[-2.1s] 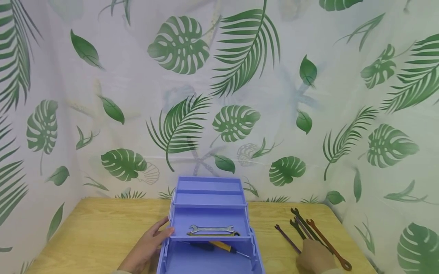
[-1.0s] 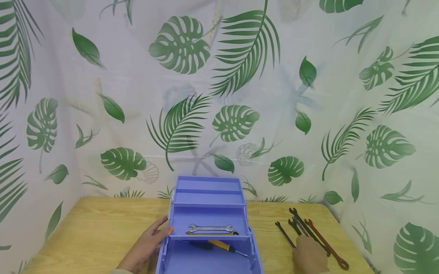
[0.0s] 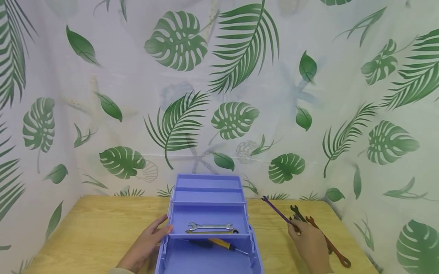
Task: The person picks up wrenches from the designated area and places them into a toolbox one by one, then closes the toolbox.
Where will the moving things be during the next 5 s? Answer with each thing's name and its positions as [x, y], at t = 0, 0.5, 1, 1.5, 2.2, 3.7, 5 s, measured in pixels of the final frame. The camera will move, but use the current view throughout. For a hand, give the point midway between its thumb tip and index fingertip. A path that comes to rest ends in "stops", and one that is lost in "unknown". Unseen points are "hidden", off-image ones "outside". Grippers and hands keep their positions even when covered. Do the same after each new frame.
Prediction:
small dark purple wrench: [278, 212] [272, 212] [270, 214] [266, 216] [254, 221] [221, 216] [209, 219]
right hand: [289, 217] [285, 218] [283, 218] [282, 219] [273, 221] [242, 209] [231, 213]

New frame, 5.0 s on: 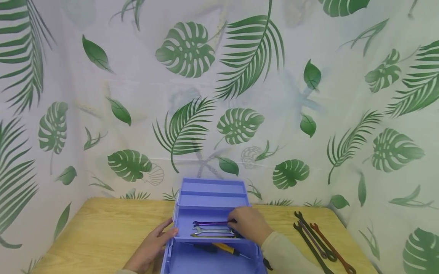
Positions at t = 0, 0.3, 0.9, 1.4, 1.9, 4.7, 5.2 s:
right hand: [235, 218] [235, 218] [252, 210] [274, 217] [292, 225] unknown

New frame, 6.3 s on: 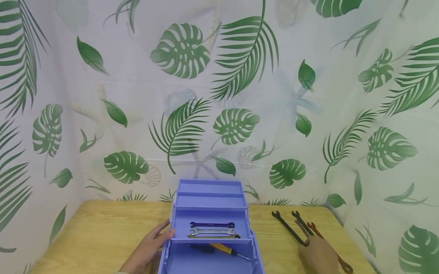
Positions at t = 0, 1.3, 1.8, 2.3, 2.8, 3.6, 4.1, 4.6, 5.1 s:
large black wrench: [290, 230] [282, 222] [278, 210] [271, 210] [271, 207] [261, 212] [254, 216] [249, 222] [244, 225]
right hand: [302, 241] [295, 227] [290, 215] [287, 214] [286, 213] [279, 216] [274, 218] [269, 222] [266, 224]

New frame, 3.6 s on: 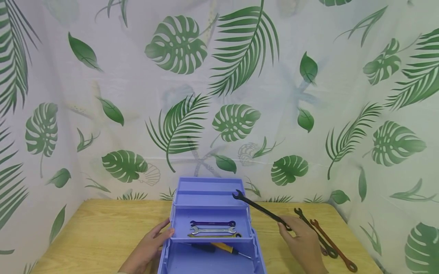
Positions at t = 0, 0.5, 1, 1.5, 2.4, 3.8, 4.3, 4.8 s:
large black wrench: [263, 210] [256, 214] [250, 221] [245, 224] [222, 220] [212, 217] stops
right hand: [280, 214] [276, 217] [271, 220] [268, 223] [247, 214] [239, 212] [268, 214] [283, 219]

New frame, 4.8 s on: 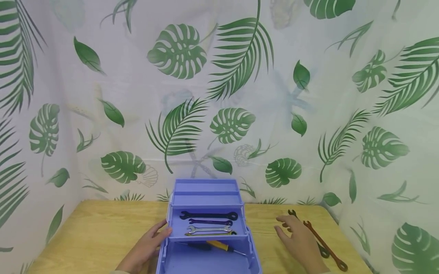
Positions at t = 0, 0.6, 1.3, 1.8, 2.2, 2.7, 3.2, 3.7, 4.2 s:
right hand: [277, 217] [277, 218] [277, 220] [279, 223] [309, 236] [313, 240] unknown

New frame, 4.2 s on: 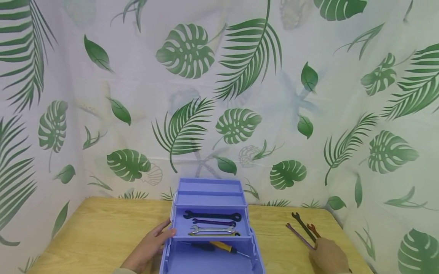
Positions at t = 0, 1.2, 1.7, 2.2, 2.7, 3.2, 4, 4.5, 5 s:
slim pinkish-purple wrench: [302, 238] [300, 237] [300, 236] [288, 226] [276, 216] [273, 216] [273, 215] [271, 215] [269, 213]
right hand: [313, 245] [311, 237] [310, 236] unknown

